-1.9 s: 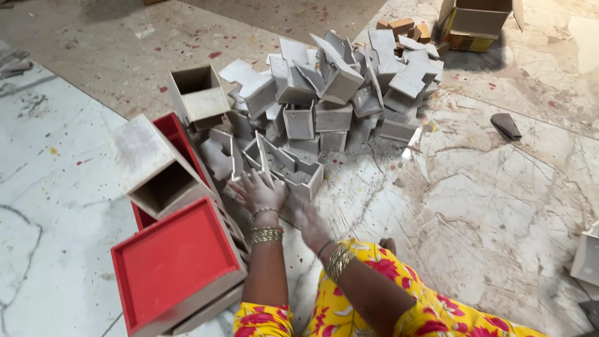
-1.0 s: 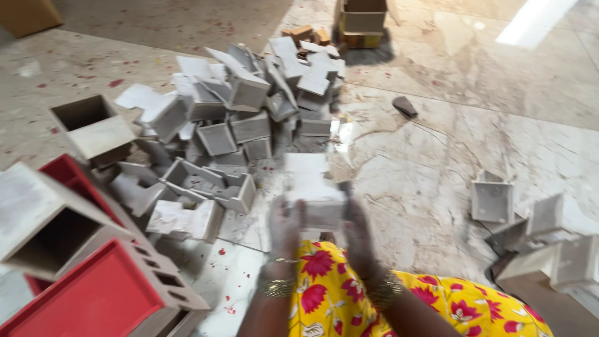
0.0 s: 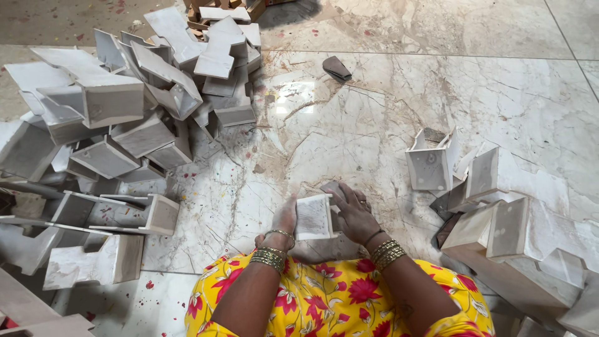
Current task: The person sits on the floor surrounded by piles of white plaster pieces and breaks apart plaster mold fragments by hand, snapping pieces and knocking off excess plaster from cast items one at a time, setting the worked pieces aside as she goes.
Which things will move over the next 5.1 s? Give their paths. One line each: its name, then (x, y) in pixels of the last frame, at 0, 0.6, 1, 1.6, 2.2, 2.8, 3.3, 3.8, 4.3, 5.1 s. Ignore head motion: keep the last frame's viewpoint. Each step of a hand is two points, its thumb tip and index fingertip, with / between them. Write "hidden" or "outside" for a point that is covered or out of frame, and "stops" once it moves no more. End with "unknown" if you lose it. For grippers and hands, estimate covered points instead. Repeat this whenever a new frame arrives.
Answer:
white notched box-shaped piece: (316, 218) (316, 225) (315, 231) (315, 234) (323, 239) (318, 244) (320, 245) (319, 244) (317, 229) (330, 223)
small dark sandpaper piece: (332, 189) (338, 199) (334, 206) (340, 207) (369, 219) (330, 213) (321, 226) (321, 227) (342, 209) (349, 203)
left hand: (293, 193)/(300, 202) (291, 197)/(294, 209) (292, 198)/(294, 215) (291, 202)/(292, 211) (299, 212)/(298, 215) (301, 205)/(300, 218) (307, 206)/(305, 219) (307, 207)/(303, 222) (286, 196)/(306, 202) (336, 242)/(302, 194)
right hand: (342, 216)/(329, 191) (344, 223)/(333, 198) (351, 234)/(327, 207) (347, 231)/(334, 202) (368, 245)/(355, 224) (349, 241)/(326, 217) (325, 248)/(313, 224) (333, 252)/(319, 228) (352, 243)/(344, 204) (363, 217)/(348, 195)

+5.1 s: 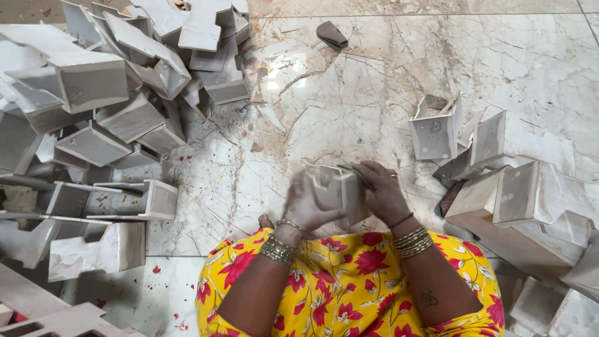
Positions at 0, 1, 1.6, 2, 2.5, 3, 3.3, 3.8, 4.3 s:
white notched box-shaped piece: (337, 195) (302, 183) (299, 181) (301, 182) (302, 180) (303, 183) (303, 183) stops
small dark sandpaper piece: (356, 173) hidden (330, 197) (341, 197) (327, 204) (339, 201) (348, 202) (355, 193) (358, 196)
left hand: (344, 213)/(306, 167) (323, 212)/(319, 201) (326, 215)/(320, 201) (330, 215)/(319, 205) (326, 207)/(318, 203) (329, 213)/(319, 203) stops
right hand: (370, 186)/(354, 164) (350, 211)/(345, 186) (338, 219)/(328, 190) (336, 217)/(335, 188) (333, 231)/(325, 203) (345, 227)/(334, 200) (347, 221)/(344, 193) (361, 219)/(347, 189) (355, 210)/(352, 189)

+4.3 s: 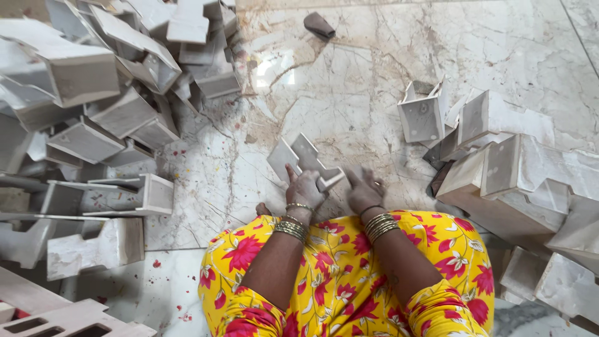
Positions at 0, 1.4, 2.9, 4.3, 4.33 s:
white notched box-shaped piece: (303, 164) (304, 173) (325, 192) (310, 191) (311, 191)
small dark sandpaper piece: (352, 174) (320, 156) hidden (337, 173) (338, 171)
left hand: (329, 191)/(319, 182) (284, 153)/(288, 147) (314, 164)/(301, 165) (273, 155)/(279, 178) (274, 154)/(281, 178)
right hand: (350, 188)/(346, 167) (320, 173)/(319, 150) (343, 172)/(348, 163) (338, 193)/(342, 167) (338, 192)/(343, 166)

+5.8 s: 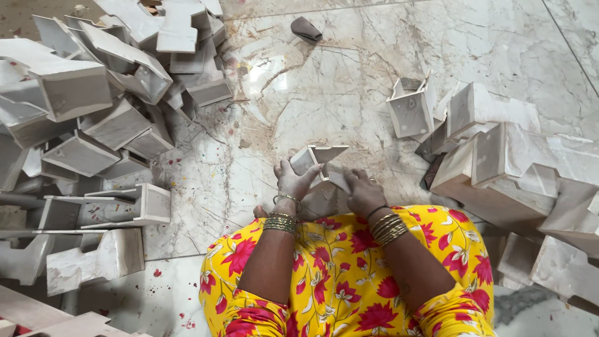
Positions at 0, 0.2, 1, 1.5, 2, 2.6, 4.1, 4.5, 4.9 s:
small dark sandpaper piece: (338, 176) (368, 162) (360, 177) (359, 180) (360, 171) (357, 166) (336, 169) (313, 170) (343, 164)
left hand: (320, 168)/(284, 158) (312, 167)/(282, 150) (314, 175)/(274, 165) (312, 176)/(273, 165) (314, 169)/(275, 159) (320, 169)/(278, 163) (306, 166)/(274, 178) (306, 162)/(274, 171) (331, 191)/(294, 170)
right hand: (350, 191)/(345, 165) (373, 184)/(376, 158) (357, 187)/(363, 160) (353, 185)/(364, 160) (356, 176)/(360, 157) (356, 178)/(358, 154) (337, 188)/(330, 158) (322, 189)/(313, 158) (350, 173)/(337, 153)

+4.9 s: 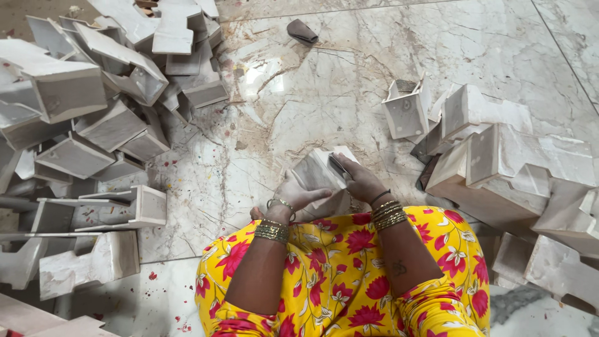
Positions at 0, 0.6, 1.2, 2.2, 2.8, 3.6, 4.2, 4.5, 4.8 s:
small dark sandpaper piece: (338, 166) (350, 149) (347, 154) (343, 163) (341, 161) (342, 147) (329, 154) (331, 158) (341, 150)
left hand: (326, 192)/(289, 171) (318, 177)/(276, 149) (321, 163)/(290, 148) (317, 166)/(287, 151) (312, 169)/(281, 160) (332, 179)/(299, 157) (307, 164)/(295, 152) (307, 167)/(293, 154) (311, 171)/(299, 155)
right hand: (345, 175)/(332, 154) (359, 173)/(353, 143) (339, 177)/(337, 159) (345, 178)/(339, 152) (349, 178)/(341, 152) (349, 174)/(339, 142) (331, 182)/(323, 149) (341, 180)/(328, 154) (349, 173)/(336, 142)

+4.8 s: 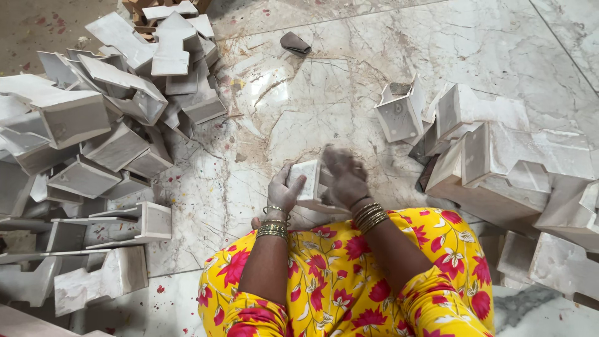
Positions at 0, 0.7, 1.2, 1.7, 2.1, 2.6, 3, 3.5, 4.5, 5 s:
white notched box-shaped piece: (314, 185) (313, 184) (316, 181) (344, 172) (389, 157) (401, 145) stops
small dark sandpaper piece: (331, 157) (336, 162) (347, 163) (386, 170) (394, 144) (373, 158) (364, 170) (374, 168) (187, 188) (284, 176)
white notched box-shaped piece: (130, 226) (130, 226) (130, 226) (130, 226) (130, 226) (130, 226) (130, 226) (130, 226) (154, 202) (242, 172)
left hand: (304, 179)/(292, 164) (311, 177)/(286, 167) (305, 181)/(283, 160) (335, 188)/(311, 162) (391, 196)/(372, 167) (373, 188)/(374, 157) (376, 180)/(373, 167) (322, 160)/(306, 147) (158, 199)/(150, 199) (205, 180)/(212, 178)
right hand: (341, 179)/(325, 149) (335, 182)/(330, 152) (356, 185)/(351, 163) (383, 183)/(380, 157) (399, 162)/(402, 143) (379, 168)/(372, 155) (371, 175)/(365, 166) (380, 175)/(379, 157) (190, 203)/(185, 188) (283, 193)/(285, 163)

